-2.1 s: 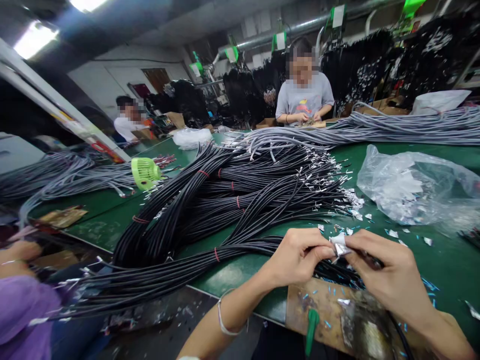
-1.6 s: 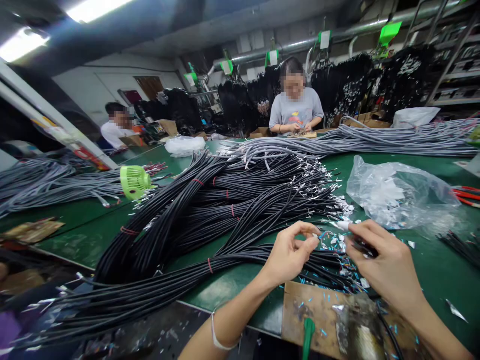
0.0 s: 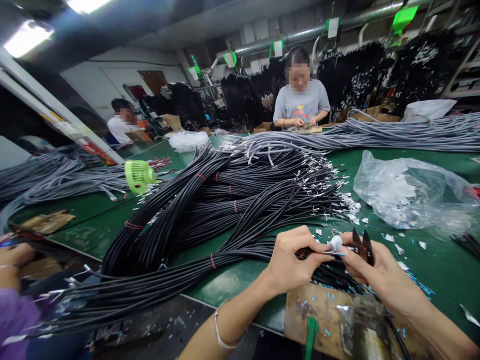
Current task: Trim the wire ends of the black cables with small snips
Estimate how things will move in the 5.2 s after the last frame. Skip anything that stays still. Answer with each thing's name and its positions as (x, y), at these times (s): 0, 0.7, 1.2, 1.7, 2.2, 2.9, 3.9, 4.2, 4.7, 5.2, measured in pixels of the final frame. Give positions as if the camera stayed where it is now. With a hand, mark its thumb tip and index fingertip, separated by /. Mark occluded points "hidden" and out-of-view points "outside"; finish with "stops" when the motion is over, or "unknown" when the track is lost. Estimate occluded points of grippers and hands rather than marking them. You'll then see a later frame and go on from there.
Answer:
small dark snips: (363, 249) (360, 263) (362, 262) (365, 260) (373, 258) (359, 241) (419, 228) (367, 244) (381, 242) (375, 282)
left hand: (333, 255)/(328, 257) (314, 242)/(320, 246) (314, 243)/(321, 248) (322, 243)/(320, 243) (324, 242)/(325, 258) (328, 250)/(329, 252) (327, 249)/(326, 263) (331, 249)/(329, 257) (323, 242)/(326, 259) (334, 250)/(333, 255)
right hand: (337, 247)/(334, 251) (339, 251)/(330, 238) (337, 251)/(326, 241) (340, 249)/(333, 241) (344, 250)/(341, 241) (336, 242)/(340, 232) (370, 224)/(373, 229) (336, 247)/(341, 253) (358, 232)/(357, 232) (349, 256)/(346, 252)

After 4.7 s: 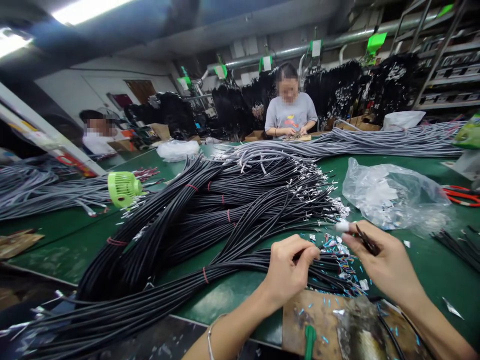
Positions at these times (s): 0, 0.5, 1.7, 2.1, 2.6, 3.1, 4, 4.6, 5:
small dark snips: (367, 242) (364, 281) (360, 265) (357, 266) (357, 266) (358, 266) (358, 267) (352, 246) (383, 228)
left hand: (316, 246)/(319, 262) (326, 253)/(325, 258) (311, 250)/(307, 258) (312, 250)/(310, 259) (311, 250)/(310, 257) (306, 245)/(313, 258) (318, 250)/(319, 259) (320, 250)/(321, 259) (317, 250)/(320, 271)
right hand: (348, 234)/(347, 234) (340, 258)/(337, 254) (333, 253)/(322, 247) (329, 254)/(319, 248) (330, 254)/(321, 248) (332, 254)/(326, 249) (337, 255)/(334, 252) (328, 249)/(332, 251) (352, 229)/(355, 230)

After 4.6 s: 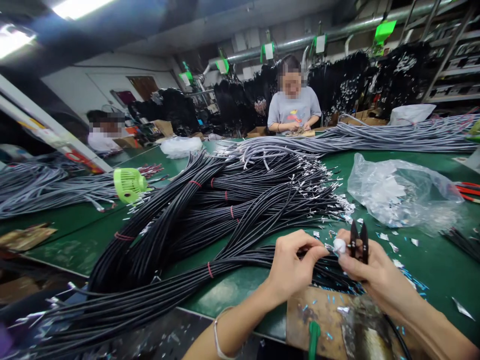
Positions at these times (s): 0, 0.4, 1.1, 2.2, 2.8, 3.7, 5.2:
small dark snips: (359, 245) (393, 227) (359, 262) (358, 268) (369, 248) (361, 280) (365, 256)
black cable: (312, 251) (309, 254) (303, 241) (312, 250) (310, 249) (314, 251) (313, 253)
left hand: (325, 248)/(326, 257) (322, 248)/(326, 269) (315, 236)/(320, 249) (320, 245)/(322, 256) (319, 239)/(314, 268) (321, 243)/(322, 261) (320, 243)/(321, 265)
right hand: (335, 247)/(338, 250) (359, 227)/(362, 229) (332, 260)/(338, 267) (343, 259)/(337, 264) (340, 240)/(331, 224) (347, 266)/(338, 248) (339, 248)/(334, 226)

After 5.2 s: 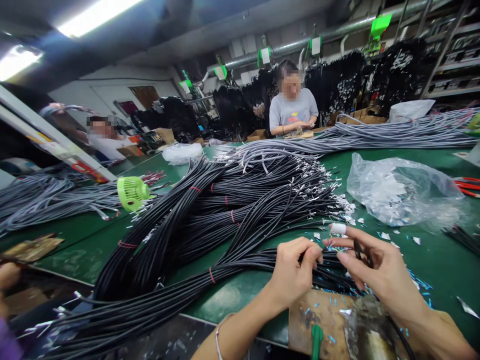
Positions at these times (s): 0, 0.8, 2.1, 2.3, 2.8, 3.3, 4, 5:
small dark snips: (363, 256) (390, 218) (353, 248) (353, 249) (352, 248) (360, 242) (358, 246) (361, 240)
black cable: hidden (283, 222) (307, 235) (307, 236) (307, 238) (311, 240) stops
left hand: (318, 245)/(320, 267) (297, 233)/(299, 232) (314, 235)/(316, 233) (315, 236)/(316, 233) (316, 236)/(317, 234) (318, 238)/(320, 240) (318, 241)/(324, 240) (325, 240)/(328, 241)
right hand: (337, 249)/(331, 227) (369, 208)/(355, 224) (331, 243)/(324, 233) (330, 242)/(322, 234) (329, 241)/(321, 234) (331, 239)/(333, 240) (333, 239)/(332, 244) (340, 233)/(334, 230)

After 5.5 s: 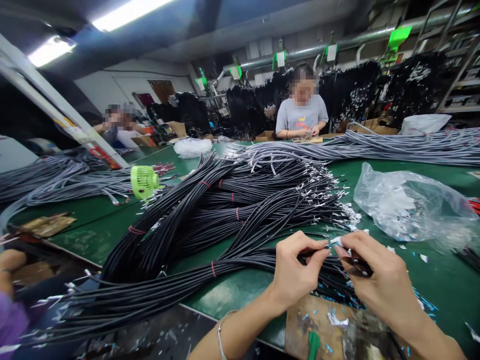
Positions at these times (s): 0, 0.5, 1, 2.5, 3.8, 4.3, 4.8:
small dark snips: (359, 265) (361, 247) (360, 254) (357, 263) (353, 250) (363, 242) (370, 255)
left hand: (327, 250)/(328, 249) (320, 252)/(323, 261) (311, 248)/(318, 257) (312, 249)/(317, 254) (328, 253)/(325, 256) (323, 249)/(327, 267) (326, 250)/(325, 256)
right hand: (344, 252)/(336, 251) (330, 249)/(336, 262) (337, 243)/(335, 248) (330, 253)/(322, 246) (331, 251)/(334, 257) (360, 235)/(363, 239) (343, 246)/(344, 252)

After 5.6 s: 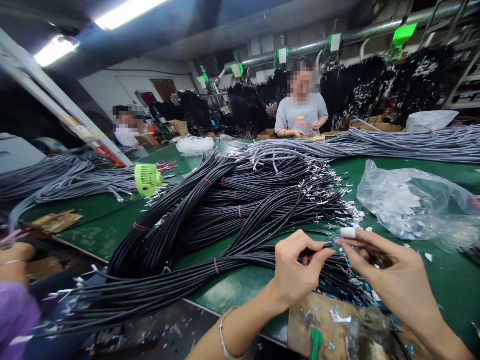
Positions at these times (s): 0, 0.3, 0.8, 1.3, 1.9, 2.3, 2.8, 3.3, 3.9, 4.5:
small dark snips: (377, 259) (374, 252) (366, 265) (376, 247) (386, 257) (371, 284) (379, 258) (354, 293) (363, 261) (366, 262)
left hand: (331, 251)/(325, 256) (329, 247)/(324, 253) (324, 247)/(324, 262) (339, 259)/(332, 262) (322, 248)/(327, 256) (321, 246)/(324, 252) (319, 246)/(325, 252) (321, 249)/(327, 254) (317, 245)/(320, 248) (318, 244)/(320, 243)
right hand: (344, 248)/(340, 235) (348, 245)/(345, 232) (342, 254)/(346, 250) (342, 246)/(348, 244) (346, 245)/(348, 230) (347, 255)/(341, 238) (341, 247)/(344, 230) (350, 269)/(333, 253) (338, 250)/(329, 243) (339, 250)/(334, 245)

